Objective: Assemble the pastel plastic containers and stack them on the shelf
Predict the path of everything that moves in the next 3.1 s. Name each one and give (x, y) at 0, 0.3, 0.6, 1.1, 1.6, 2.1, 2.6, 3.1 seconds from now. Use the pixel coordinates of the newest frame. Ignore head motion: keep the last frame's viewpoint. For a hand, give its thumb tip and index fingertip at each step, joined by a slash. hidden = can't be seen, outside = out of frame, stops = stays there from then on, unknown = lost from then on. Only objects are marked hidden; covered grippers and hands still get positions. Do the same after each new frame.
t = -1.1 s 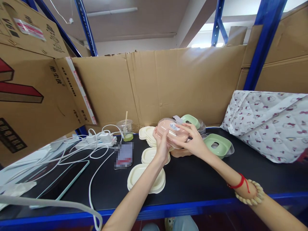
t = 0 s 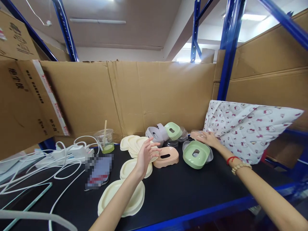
pink soap dish: (193, 133) (197, 135) (194, 134) (197, 139) stops
clear plastic lid: (193, 130) (197, 132) (195, 132) (197, 135) stops
green soap dish: (196, 154) (196, 154) (198, 152) (184, 182) (173, 180) (170, 178) (155, 178) (142, 194)
gray-lavender soap dish: (210, 155) (210, 155) (210, 155) (197, 153) (209, 149) (205, 172) stops
cream oval base: (121, 197) (121, 197) (121, 197) (121, 197) (121, 197) (121, 197) (134, 203) (143, 216)
left hand: (151, 141)/(154, 138) (173, 161)/(176, 156) (201, 171)/(195, 156) (188, 202)/(181, 202) (167, 196)/(170, 198) (151, 195)/(145, 176) (114, 198)/(118, 197) (131, 202)/(124, 202)

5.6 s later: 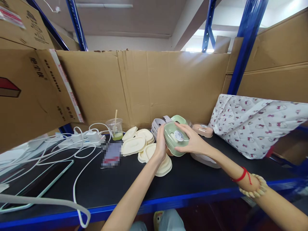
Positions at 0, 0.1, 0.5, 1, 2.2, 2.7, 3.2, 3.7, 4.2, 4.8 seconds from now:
green soap dish: (175, 139) (175, 139) (177, 132) (174, 136) (204, 125) (202, 126) stops
clear plastic lid: (177, 135) (177, 135) (180, 130) (178, 132) (205, 122) stops
lavender soap dish: hidden hidden hidden hidden (168, 122) (168, 122) (167, 122) (152, 125) (145, 125) (145, 131)
cream oval base: (133, 146) (133, 146) (133, 146) (133, 146) (133, 146) (134, 144) (139, 142) (147, 147) (137, 131) (147, 131)
right hand: (174, 147)/(172, 122) (174, 148)/(172, 123) (176, 148)/(177, 117) (173, 148)/(173, 121) (200, 129)/(200, 118) (159, 142)/(161, 136) (166, 125)/(168, 120) (158, 136)/(153, 132) (150, 136)/(146, 132) (151, 128)/(151, 124)

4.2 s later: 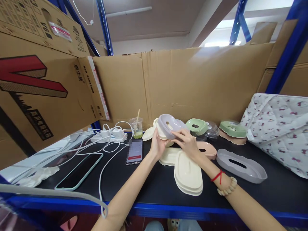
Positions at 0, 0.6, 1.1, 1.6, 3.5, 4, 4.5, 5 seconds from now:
lavender soap dish: (170, 126) (171, 132) (172, 135) (171, 136) (237, 122) (242, 124) stops
cream oval base: (160, 132) (171, 132) (171, 135) (170, 137) hidden hidden hidden hidden
clear plastic lid: (211, 128) (211, 128) (211, 128) (213, 128) (236, 118) (243, 119) stops
lavender soap dish: hidden (182, 127) (182, 127) (182, 127) (182, 127) (178, 129) (166, 132) (173, 134)
cream oval base: hidden hidden hidden hidden (165, 135) (162, 137) (161, 138) (172, 134)
left hand: (161, 127)/(165, 127) (166, 133)/(167, 130) (167, 137)/(166, 133) (163, 133)/(168, 132) (164, 134)/(165, 133) (160, 142)/(159, 142) (159, 132)/(160, 130) (169, 135)/(164, 131)
right hand: (173, 138)/(168, 133) (175, 130)/(173, 125) (182, 125)/(182, 122) (202, 129)/(202, 119) (219, 121)/(224, 112) (178, 135)/(176, 131) (169, 142)/(162, 136) (174, 131)/(175, 123)

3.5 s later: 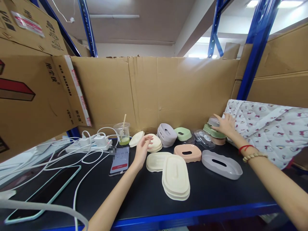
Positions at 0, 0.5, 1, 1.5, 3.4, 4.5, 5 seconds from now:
lavender soap dish: (167, 132) (165, 133) (152, 137) (159, 139) (159, 140) (156, 141) (210, 115)
cream oval base: (153, 141) (149, 142) (148, 144) (159, 138) (157, 140) (156, 140) hidden
clear plastic lid: (202, 136) (202, 136) (202, 136) (202, 136) (160, 134) (157, 135) (210, 112)
left hand: (152, 139)/(152, 138) (148, 147)/(146, 147) (146, 137)/(147, 135) (156, 140)/(152, 136) unknown
right hand: (202, 124)/(206, 116) (166, 139)/(164, 135) (157, 147)/(150, 142) (161, 136)/(163, 128) (163, 141)/(163, 132) (161, 147)/(160, 134) (202, 118)/(210, 112)

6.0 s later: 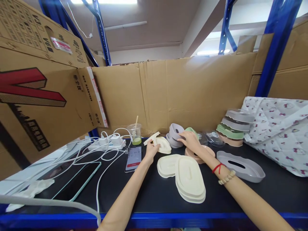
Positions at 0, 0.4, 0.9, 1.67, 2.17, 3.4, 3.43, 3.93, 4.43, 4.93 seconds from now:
lavender soap dish: (176, 132) (164, 137) (176, 144) (176, 144) (171, 141) (170, 141) (170, 141) (195, 115) (244, 108) (244, 109)
cream oval base: (152, 138) (157, 143) (173, 144) (173, 146) (167, 142) hidden hidden hidden hidden hidden
clear plastic lid: (214, 137) (214, 137) (214, 137) (214, 137) (213, 136) (171, 137) (171, 137) (195, 111) (245, 105) (244, 106)
left hand: (160, 145)/(155, 139) (158, 136)/(162, 134) (172, 141)/(170, 137) (172, 143)/(170, 139) (164, 144)/(162, 141) (161, 134)/(161, 133) (161, 135)/(160, 133) (162, 134)/(159, 129) (166, 139)/(165, 137) (159, 145)/(161, 143)
right hand: (177, 139)/(174, 137) (168, 148)/(162, 146) (176, 131)/(173, 130) (179, 131)/(173, 134) (206, 140)/(212, 131) (168, 146)/(169, 133) (167, 147)/(169, 133) (192, 123)/(197, 109) (231, 105)/(247, 95) (174, 144)/(174, 139)

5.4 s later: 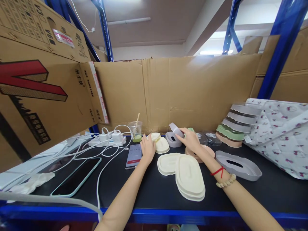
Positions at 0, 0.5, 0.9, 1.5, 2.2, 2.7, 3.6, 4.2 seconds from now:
lavender soap dish: (176, 130) (176, 128) (168, 131) (172, 136) (168, 133) (172, 135) stops
cream oval base: (153, 139) (158, 142) (165, 147) (169, 137) (164, 134) (168, 136) stops
clear plastic lid: (202, 137) (202, 137) (202, 137) (202, 137) (199, 137) (198, 137) (171, 133) (169, 132)
left hand: (152, 142)/(152, 139) (154, 144)/(150, 139) (161, 138)/(160, 134) (165, 134)/(162, 129) (161, 133)/(161, 133) (166, 141)/(167, 137) (161, 133)/(169, 132) (166, 134)/(166, 130)
right hand: (176, 134)/(175, 131) (175, 136)/(173, 131) (168, 144)/(163, 138) (172, 132)/(174, 125) (189, 129)/(190, 123) (192, 143)/(196, 133) (170, 142)/(169, 130) (166, 150)/(166, 131)

